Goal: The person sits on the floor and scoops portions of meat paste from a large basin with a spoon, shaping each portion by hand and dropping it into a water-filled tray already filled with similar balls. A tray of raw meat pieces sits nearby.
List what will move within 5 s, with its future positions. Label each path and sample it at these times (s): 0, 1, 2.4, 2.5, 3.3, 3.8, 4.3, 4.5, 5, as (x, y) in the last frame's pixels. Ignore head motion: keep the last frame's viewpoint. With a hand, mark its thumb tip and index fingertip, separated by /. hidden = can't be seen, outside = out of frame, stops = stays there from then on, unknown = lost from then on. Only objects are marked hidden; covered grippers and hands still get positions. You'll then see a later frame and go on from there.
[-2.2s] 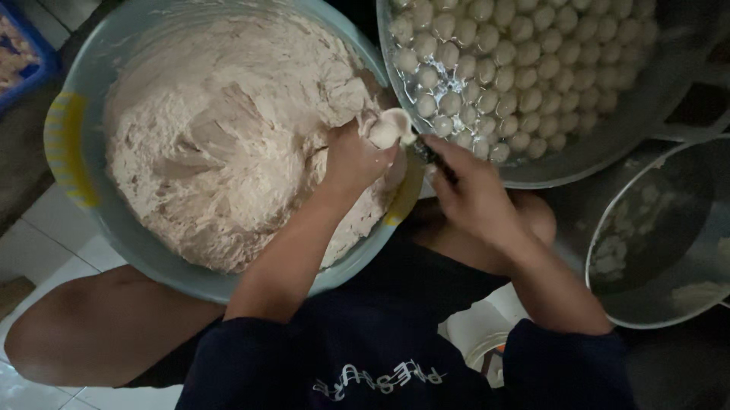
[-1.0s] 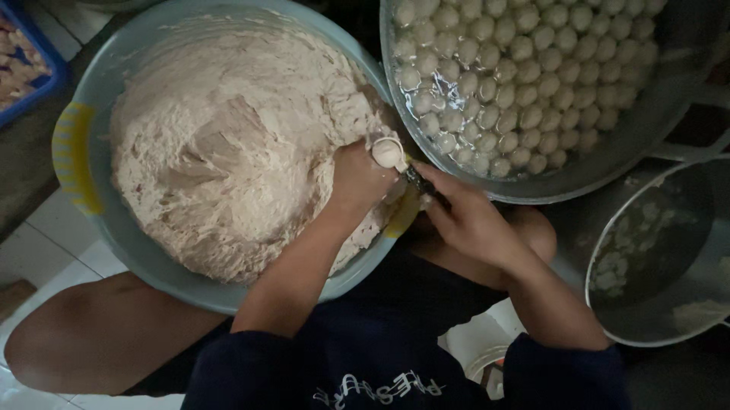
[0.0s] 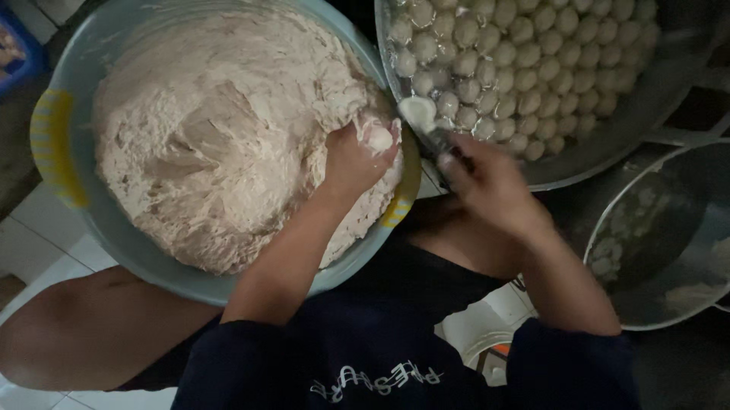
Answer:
black-handled spoon: (433, 133) (413, 144) (615, 160) (625, 196) (492, 76) (414, 141) (474, 97) (444, 122) (422, 134)
left hand: (395, 131)/(382, 127) (391, 144)/(380, 129) (171, 113)/(99, 114) (174, 101)/(105, 115) (381, 121)/(370, 117) (392, 130)/(383, 117) (390, 131)/(377, 123) (388, 128)/(373, 124) (386, 139)/(369, 123)
right hand: (446, 163)/(442, 135) (434, 179)/(426, 142) (588, 189)/(626, 171) (602, 222)/(639, 209) (499, 100)/(504, 83) (432, 173)/(426, 134) (474, 117)/(482, 85) (461, 151)/(457, 123) (447, 167)/(436, 135)

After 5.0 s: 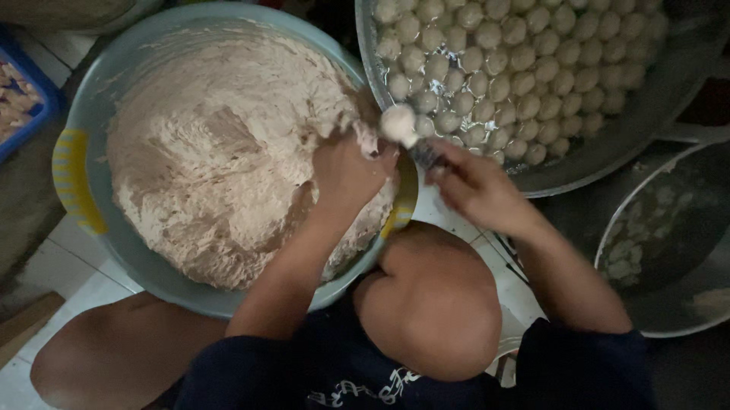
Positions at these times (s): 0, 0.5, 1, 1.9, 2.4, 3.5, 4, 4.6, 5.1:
black-handled spoon: (417, 147) (463, 93) (399, 172) (409, 147) (450, 116) (563, 157) (561, 163) (455, 117) (491, 82)
left hand: (383, 153)/(365, 138) (381, 142)/(360, 137) (383, 142)/(372, 139) (384, 142)/(370, 134) (363, 149)/(344, 120) (377, 82)/(366, 72) (264, 57)/(261, 35) (307, 131)/(299, 118) (351, 138)/(330, 112)
right hand: (444, 178)/(432, 147) (471, 131)/(475, 96) (415, 194)/(395, 160) (429, 177)/(425, 149) (462, 143)/(459, 111) (565, 146)/(585, 132) (573, 153)/(548, 163) (451, 131)/(454, 107) (493, 108)/(502, 95)

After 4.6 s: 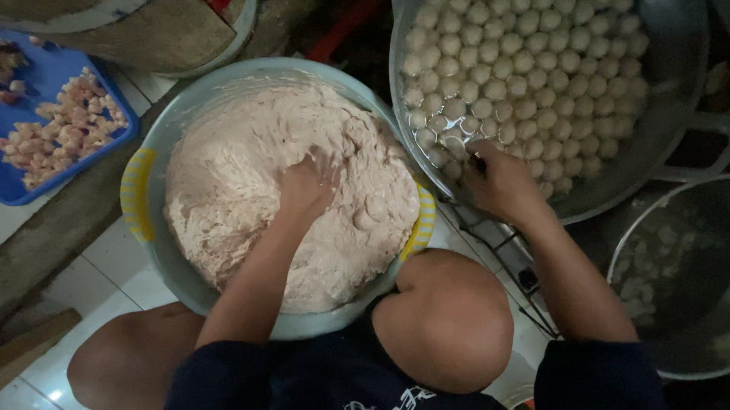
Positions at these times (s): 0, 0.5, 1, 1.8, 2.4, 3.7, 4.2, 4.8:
black-handled spoon: (471, 157) (501, 132) (485, 137) (432, 181) (477, 146) (434, 181) (462, 153) (427, 192)
left hand: (339, 165)/(332, 154) (378, 173)/(360, 150) (399, 175)/(394, 168) (370, 168)/(365, 162) (401, 179)/(389, 171) (408, 178)/(393, 173) (414, 183)/(399, 175) (411, 185)/(401, 174)
right hand: (467, 169)/(470, 149) (504, 154)/(511, 143) (493, 155)/(492, 137) (454, 201)/(446, 175) (484, 172)/(487, 152) (449, 208)/(445, 181) (469, 179)/(471, 146) (444, 218)/(433, 187)

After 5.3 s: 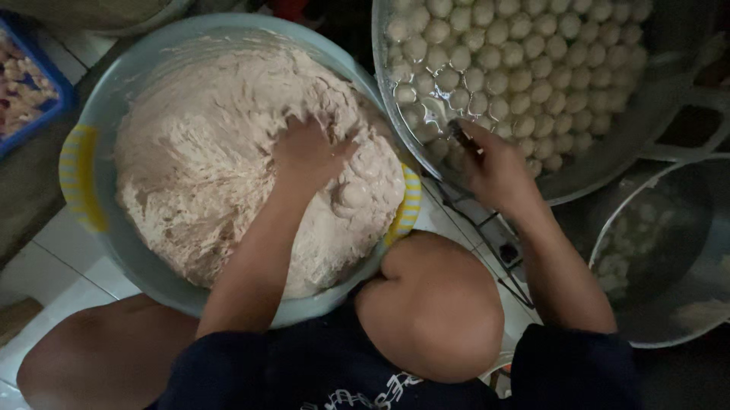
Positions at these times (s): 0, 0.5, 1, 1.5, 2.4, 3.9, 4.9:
black-handled spoon: (454, 128) (477, 113) (405, 165) (449, 117) (450, 138) (402, 179) (469, 113)
left hand: (358, 142)/(312, 124) (382, 155)/(376, 150) (389, 157)/(382, 143) (391, 155)/(373, 141) (301, 125)/(274, 107) (388, 165)/(377, 152) (377, 154)/(378, 131)
right hand: (467, 154)/(462, 121) (484, 139)/(491, 115) (425, 192)/(416, 154) (455, 149)/(458, 112) (460, 162)/(459, 126) (421, 200)/(407, 173) (481, 144)/(488, 117)

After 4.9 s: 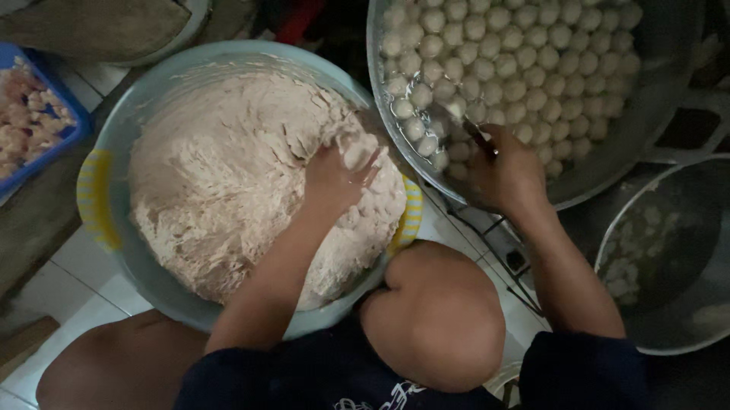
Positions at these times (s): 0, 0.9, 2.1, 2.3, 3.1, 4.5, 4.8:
black-handled spoon: (468, 124) (469, 119) (430, 148) (445, 131) (416, 168) (408, 174) (403, 185)
left hand: (379, 167)/(379, 145) (376, 168)/(367, 161) (376, 187)/(344, 163) (378, 190)/(336, 138) (386, 160)/(371, 152) (384, 172)/(368, 151) (381, 171)/(371, 159)
right hand: (480, 154)/(486, 127) (479, 145)/(482, 126) (447, 174)/(441, 142) (455, 158)/(458, 131) (434, 190)/(429, 163) (429, 201)/(415, 164) (423, 210)/(406, 179)

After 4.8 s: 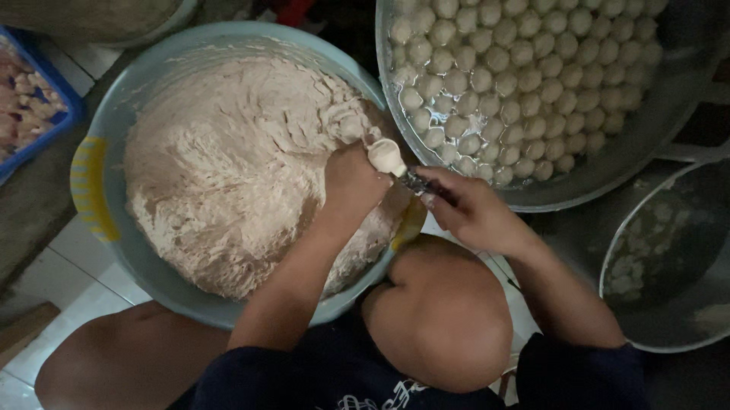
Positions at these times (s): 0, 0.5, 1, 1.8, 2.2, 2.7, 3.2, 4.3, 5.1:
black-handled spoon: (409, 178) (469, 111) (413, 178) (466, 112) (432, 156) (419, 166) (445, 143) (470, 124) (461, 123)
left hand: (386, 162)/(376, 149) (386, 162)/(379, 160) (391, 167)/(385, 162) (387, 158)/(342, 146) (385, 154)/(372, 148) (390, 163)/(376, 149) (394, 152)/(376, 150) (395, 151)/(383, 151) (350, 130)/(320, 113)
right hand: (430, 204)/(413, 171) (469, 143)/(482, 106) (433, 204)/(422, 169) (468, 150)/(476, 109) (448, 185)/(445, 164) (441, 191)/(430, 172) (458, 168)/(457, 143) (475, 157)/(474, 129) (468, 153)/(470, 125)

